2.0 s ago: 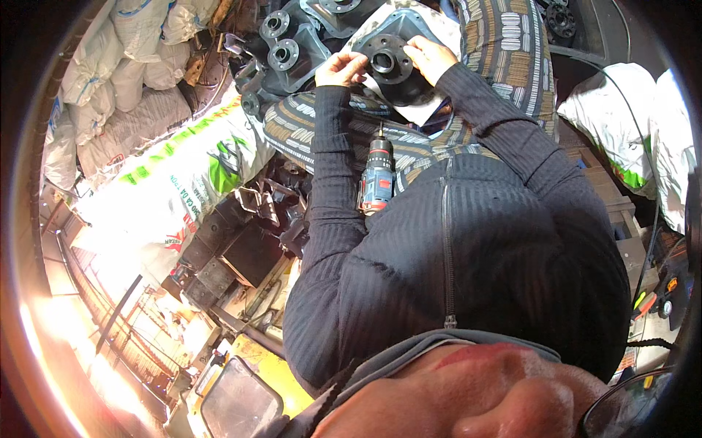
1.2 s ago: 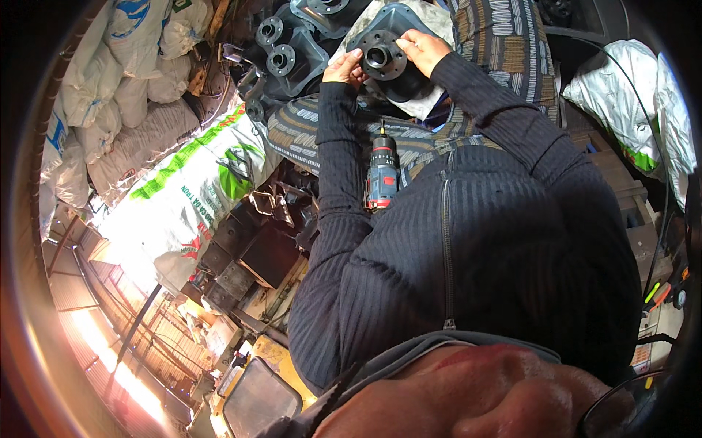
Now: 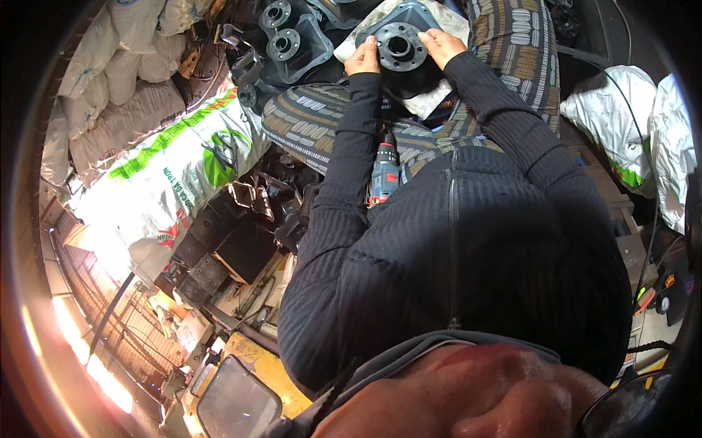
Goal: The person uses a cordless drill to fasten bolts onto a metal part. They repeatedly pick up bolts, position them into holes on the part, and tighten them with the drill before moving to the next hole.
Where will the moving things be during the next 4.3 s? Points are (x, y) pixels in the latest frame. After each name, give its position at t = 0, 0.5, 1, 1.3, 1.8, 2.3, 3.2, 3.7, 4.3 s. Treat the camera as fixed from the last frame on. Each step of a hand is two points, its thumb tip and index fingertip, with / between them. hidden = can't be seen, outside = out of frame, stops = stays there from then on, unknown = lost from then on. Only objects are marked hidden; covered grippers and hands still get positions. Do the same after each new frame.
blue and red cordless drill: (385, 172) (385, 172) (385, 172) (380, 166) (314, 85) (326, 74) (335, 61) (339, 59) (362, 104)
left hand: (372, 40)/(377, 49) (379, 37)/(381, 41) (372, 46)/(360, 37) (372, 202)/(363, 167) (336, 101)/(331, 97) (346, 95)/(338, 82) (341, 91)/(334, 72) (350, 86)/(336, 64) (392, 131)/(383, 107)
right hand: (417, 36)/(422, 39) (420, 31)/(427, 33) (418, 32)/(426, 31) (418, 34)/(427, 34) (416, 37)/(425, 38) (416, 37)/(426, 40) (416, 43)/(426, 46) (416, 40)/(425, 44) (442, 22)/(401, 39)

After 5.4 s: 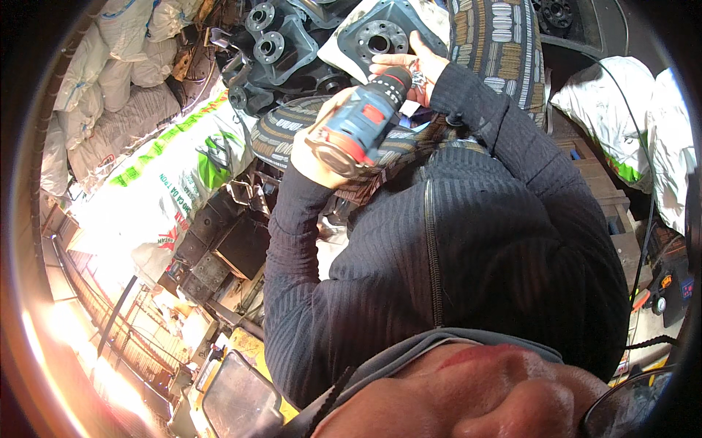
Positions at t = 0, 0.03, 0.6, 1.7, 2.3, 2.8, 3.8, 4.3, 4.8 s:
blue and red cordless drill: (360, 120) (357, 117) (354, 77) (345, 75) (335, 137) (349, 133) (323, 108) (340, 100) (345, 96)
handful of silver bolts: (418, 80) (418, 78) hidden hidden (431, 69) (426, 69) hidden hidden hidden
left hand: (374, 145)/(358, 96) (370, 142)/(358, 100) (363, 107)/(354, 90) (367, 103)/(358, 79) (357, 162)/(348, 147) (369, 157)/(364, 135) (339, 133)/(327, 118) (346, 121)/(336, 97) (347, 124)/(335, 86)
right hand: (413, 40)/(379, 62) (415, 41)/(383, 63) (397, 61)/(401, 58) (410, 43)/(405, 44) (423, 42)/(398, 37) (415, 42)/(390, 38) (408, 43)/(406, 45) stops

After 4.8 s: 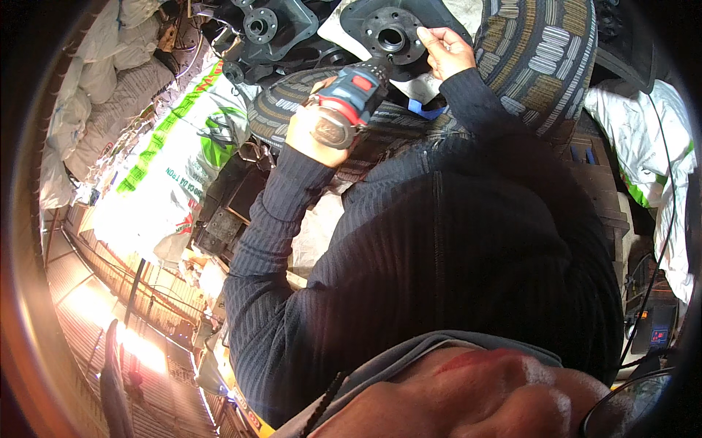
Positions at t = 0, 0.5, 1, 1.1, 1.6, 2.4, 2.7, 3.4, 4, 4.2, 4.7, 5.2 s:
blue and red cordless drill: (351, 99) (356, 120) (365, 118) (366, 116) (349, 114) (366, 133) (331, 105) (332, 55) (338, 57) (349, 46) (397, 150) (389, 153)
black square horn with round flange: (393, 33) (387, 35) (387, 35) (387, 35) (387, 35) (387, 35) (397, 26) (404, 20) (405, 21) (405, 20) (388, 41) (243, 133)
handful of silver bolts: hidden (453, 59) (445, 73) (442, 73) (441, 83) (434, 73) hidden hidden hidden hidden hidden hidden
left hand: (355, 129)/(339, 88) (382, 167)/(361, 131) (387, 162)/(366, 127) (386, 161)/(364, 125) (374, 160)/(349, 127) (372, 171)/(361, 138) (354, 140)/(327, 103) (336, 94)/(331, 63) (342, 86)/(340, 54) (356, 83)/(347, 61) (377, 186)/(370, 151) (260, 145)/(270, 131)
right hand: (420, 31)/(420, 35) (449, 44)/(433, 24) (437, 61)/(407, 31) (435, 51)/(404, 36) (418, 66)/(401, 56) (415, 46)/(404, 50) (435, 37)/(423, 39) (410, 38)/(412, 34) (410, 44)/(410, 37) (411, 31)/(413, 23) (421, 17)/(431, 25) (312, 50)/(309, 57)

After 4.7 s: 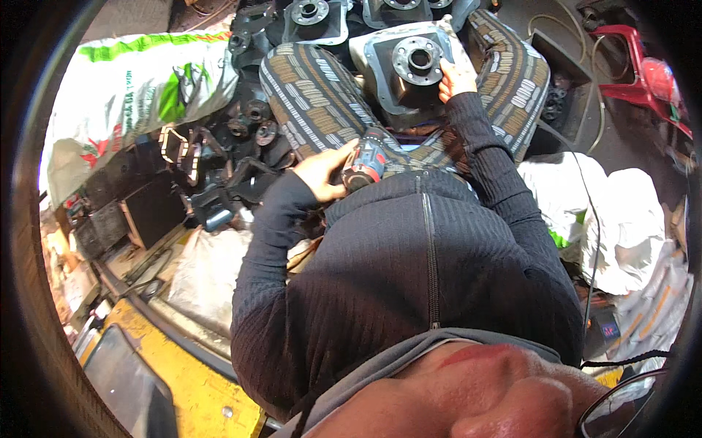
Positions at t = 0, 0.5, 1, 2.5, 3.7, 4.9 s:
black square horn with round flange: (411, 66) (350, 9) (400, 9) stops
black square horn body: hidden hidden hidden (381, 20) (423, 75) (417, 72)
round flange with bolt holes: hidden hidden hidden hidden (469, 35) (423, 59)
left hand: (341, 184)/(354, 141) (287, 62)/(294, 65) (232, 83)/(228, 87) (318, 15)/(313, 13) (395, 46)/(396, 39) (412, 69)/(401, 55)
right hand: (440, 62)/(443, 70) (425, 16)/(403, 22) (454, 61)/(442, 56) (591, 115)/(594, 104) (490, 58)/(482, 48) (439, 54)/(445, 55)

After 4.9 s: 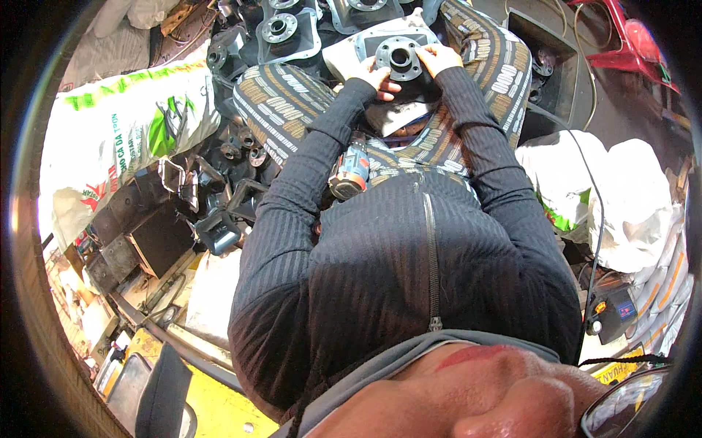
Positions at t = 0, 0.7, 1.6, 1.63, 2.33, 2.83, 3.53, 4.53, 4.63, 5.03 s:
blue and red cordless drill: (350, 170) (343, 160) (353, 125) (353, 125) (325, 118) (310, 95) (315, 62) (307, 45) (307, 46) (312, 50)
handful of silver bolts: hidden (442, 69) (434, 78) (433, 78) (418, 103) hidden hidden hidden hidden hidden
black square horn body: (395, 72) (399, 60) (399, 60) (399, 60) (399, 60) (400, 63) (399, 61) (399, 57) (399, 58) (395, 61)
round flange with bolt holes: (399, 58) (399, 58) (399, 58) (399, 58) (399, 58) (398, 58) (390, 61) (384, 55) (384, 55) (387, 61)
left hand: (390, 71)/(378, 57) (341, 176)/(328, 143) (370, 150)/(370, 114) (368, 149)/(369, 114) (351, 144)/(351, 110) (339, 113)/(337, 82) (329, 75)/(328, 51) (336, 64)/(336, 43) stops
right hand: (415, 50)/(422, 51) (445, 50)/(421, 46) (434, 61)/(411, 47) (432, 61)/(410, 47) (411, 69)/(399, 78) (423, 72)/(415, 66) (406, 60)/(406, 67) (399, 52)/(396, 59) (399, 53)/(397, 59) (399, 63)/(400, 69)

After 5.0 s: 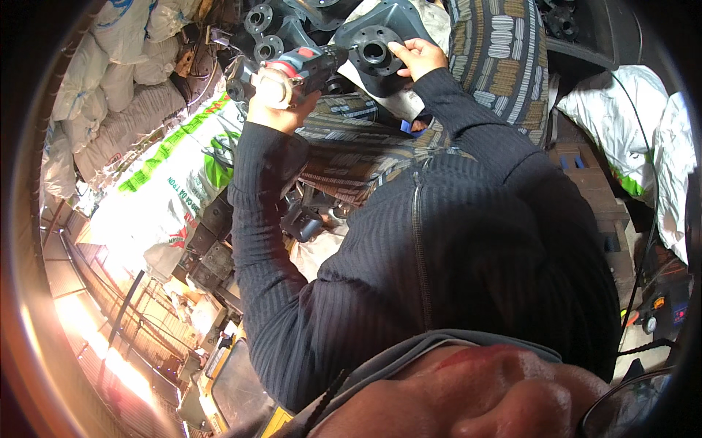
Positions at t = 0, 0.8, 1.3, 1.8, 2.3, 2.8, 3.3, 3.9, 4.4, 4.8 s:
blue and red cordless drill: (296, 74) (313, 71) (320, 132) (334, 136) (336, 130) (342, 123) (353, 89) (360, 80) (338, 126) (352, 140)
handful of silver bolts: hidden hidden (427, 66) (419, 74) (418, 75) (427, 93) hidden hidden (432, 85) (422, 88)
left hand: (316, 92)/(305, 71) (323, 91)/(320, 72) (346, 157)/(334, 128) (359, 162)/(344, 132) (357, 155)/(343, 124) (356, 149)/(338, 118) (352, 121)/(345, 103) (361, 101)/(353, 81) (365, 153)/(352, 125) (372, 168)/(354, 137)
right hand: (390, 45)/(398, 48) (393, 46)/(401, 49) (422, 45)/(403, 44) (412, 52)/(393, 47) (407, 55)/(391, 55) (412, 67)/(402, 72) (395, 65)/(401, 68) (394, 71)/(400, 79) (421, 60)/(403, 62) (417, 59)/(390, 65)

